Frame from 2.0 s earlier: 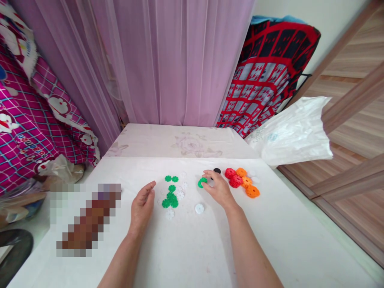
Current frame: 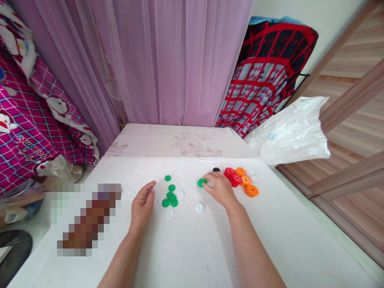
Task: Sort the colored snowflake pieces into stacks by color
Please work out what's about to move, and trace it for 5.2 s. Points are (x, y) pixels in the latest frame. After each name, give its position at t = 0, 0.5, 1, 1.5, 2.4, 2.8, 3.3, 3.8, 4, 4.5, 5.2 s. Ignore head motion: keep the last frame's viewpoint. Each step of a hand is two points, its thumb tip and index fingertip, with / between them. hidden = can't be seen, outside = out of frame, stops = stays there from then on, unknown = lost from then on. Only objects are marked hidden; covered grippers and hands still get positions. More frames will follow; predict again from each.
green snowflake piece: (168, 178) (168, 178) (167, 178) (207, 178) (203, 181) (202, 182) hidden hidden hidden hidden hidden
green snowflake piece: (172, 188) (172, 188) (172, 188) (172, 188) (172, 188) (172, 188) (193, 178) (203, 182) stops
right hand: (205, 183)/(202, 182) (194, 178)/(189, 177) (169, 179)/(166, 175) (208, 181)/(205, 177) (186, 184)/(181, 182) (175, 190)/(170, 189) (195, 182)/(192, 175) (207, 184)/(204, 179) (216, 187)/(209, 186) (212, 191)/(205, 191) (175, 202)/(171, 197)

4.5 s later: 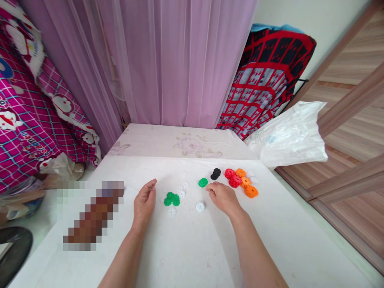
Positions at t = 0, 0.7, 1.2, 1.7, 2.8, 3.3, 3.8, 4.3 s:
green snowflake piece: (175, 198) (177, 198) (212, 179) (205, 180) hidden hidden hidden hidden
green snowflake piece: (176, 202) (176, 202) (176, 202) (176, 202) (200, 182) (203, 181) stops
green snowflake piece: (170, 195) (170, 195) (170, 195) (170, 195) (170, 195) (170, 195) (171, 195) (180, 188)
right hand: (213, 191)/(206, 191) (177, 201)/(173, 196) (211, 182)/(210, 174) (205, 182)/(203, 174) (201, 186)/(198, 183) (206, 181)/(204, 180) (173, 198)/(170, 197) (182, 191)/(180, 185)

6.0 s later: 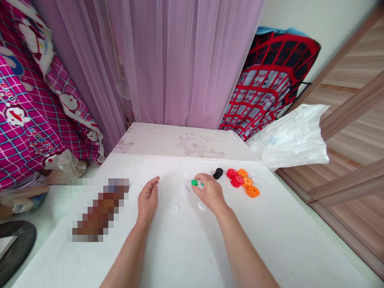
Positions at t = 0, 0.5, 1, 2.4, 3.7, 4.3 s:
green snowflake piece: (194, 182) (207, 179) hidden hidden hidden hidden
stack of green snowflake pieces: (206, 181) (206, 181) (206, 181) (209, 172) stops
stack of white snowflake pieces: (202, 206) (202, 206) (202, 206) (202, 206) (202, 203) (204, 189)
left hand: (157, 185)/(158, 179) (157, 185)/(158, 179) (157, 185)/(158, 179) (157, 184)/(158, 179) (157, 184)/(157, 179) (155, 192)/(155, 186)
right hand: (196, 186)/(194, 181) (208, 181)/(207, 178) (202, 187)/(212, 172) (205, 187)/(199, 184) (202, 209)/(200, 198) (204, 191)/(203, 184)

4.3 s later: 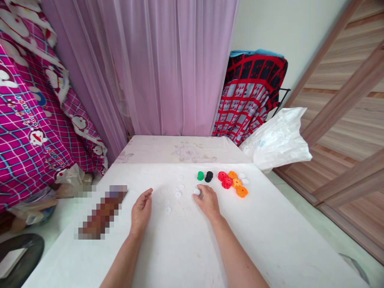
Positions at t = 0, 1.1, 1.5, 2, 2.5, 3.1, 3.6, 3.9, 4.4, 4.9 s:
white snowflake piece: (181, 188) (202, 190) (198, 191) hidden hidden hidden hidden hidden hidden hidden
white snowflake piece: (180, 178) (180, 178) (180, 178) (181, 177) (201, 185) hidden hidden hidden hidden hidden
white snowflake piece: (178, 194) (178, 194) (178, 194) (178, 194) (178, 194) (178, 194) (180, 195) (211, 189) (198, 191) hidden
right hand: (197, 194)/(197, 188) (201, 194)/(199, 185) (201, 194)/(198, 185) (183, 180)/(178, 176) (200, 187)/(199, 177) (197, 192)/(194, 183) (182, 197)/(181, 191) (206, 189)/(205, 187) (198, 192)/(197, 191) (177, 194)/(176, 189)

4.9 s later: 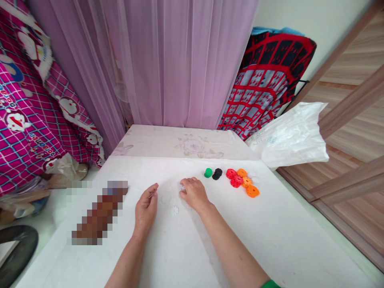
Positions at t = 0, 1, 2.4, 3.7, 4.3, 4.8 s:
white snowflake piece: (182, 188) (206, 191) hidden hidden hidden hidden
right hand: (183, 191)/(181, 186) (204, 193)/(200, 192) (215, 195)/(212, 196) (209, 191)/(211, 186) (192, 192)/(188, 191) (170, 191)/(168, 185)

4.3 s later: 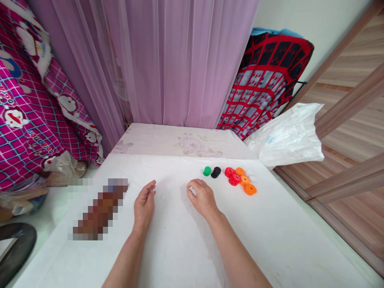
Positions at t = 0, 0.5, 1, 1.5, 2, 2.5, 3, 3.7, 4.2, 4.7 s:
smartphone: (101, 210) (101, 210) (101, 210) (101, 210) (101, 210) (101, 210) (108, 202) (108, 214) (149, 210) (148, 203)
translucent snowflake piece: hidden (170, 186) (207, 185) hidden hidden hidden hidden hidden hidden hidden
translucent snowflake piece: hidden hidden hidden hidden (167, 196) (208, 186) hidden hidden hidden hidden
left hand: (153, 190)/(155, 183) (151, 190)/(153, 182) (153, 189)/(153, 182) (152, 189)/(153, 182) (149, 188)/(151, 182) (152, 188)/(152, 182) (123, 211)/(106, 199) (100, 204)/(121, 199) (136, 201)/(159, 193) (137, 198)/(162, 188)
right hand: (191, 190)/(187, 189) (170, 189)/(167, 183) (207, 189)/(209, 181) (198, 191)/(194, 189) (167, 201)/(164, 194) (208, 187)/(209, 179) (210, 210)/(206, 208) (201, 217)/(196, 216) (171, 237)/(171, 220) (160, 233)/(152, 223)

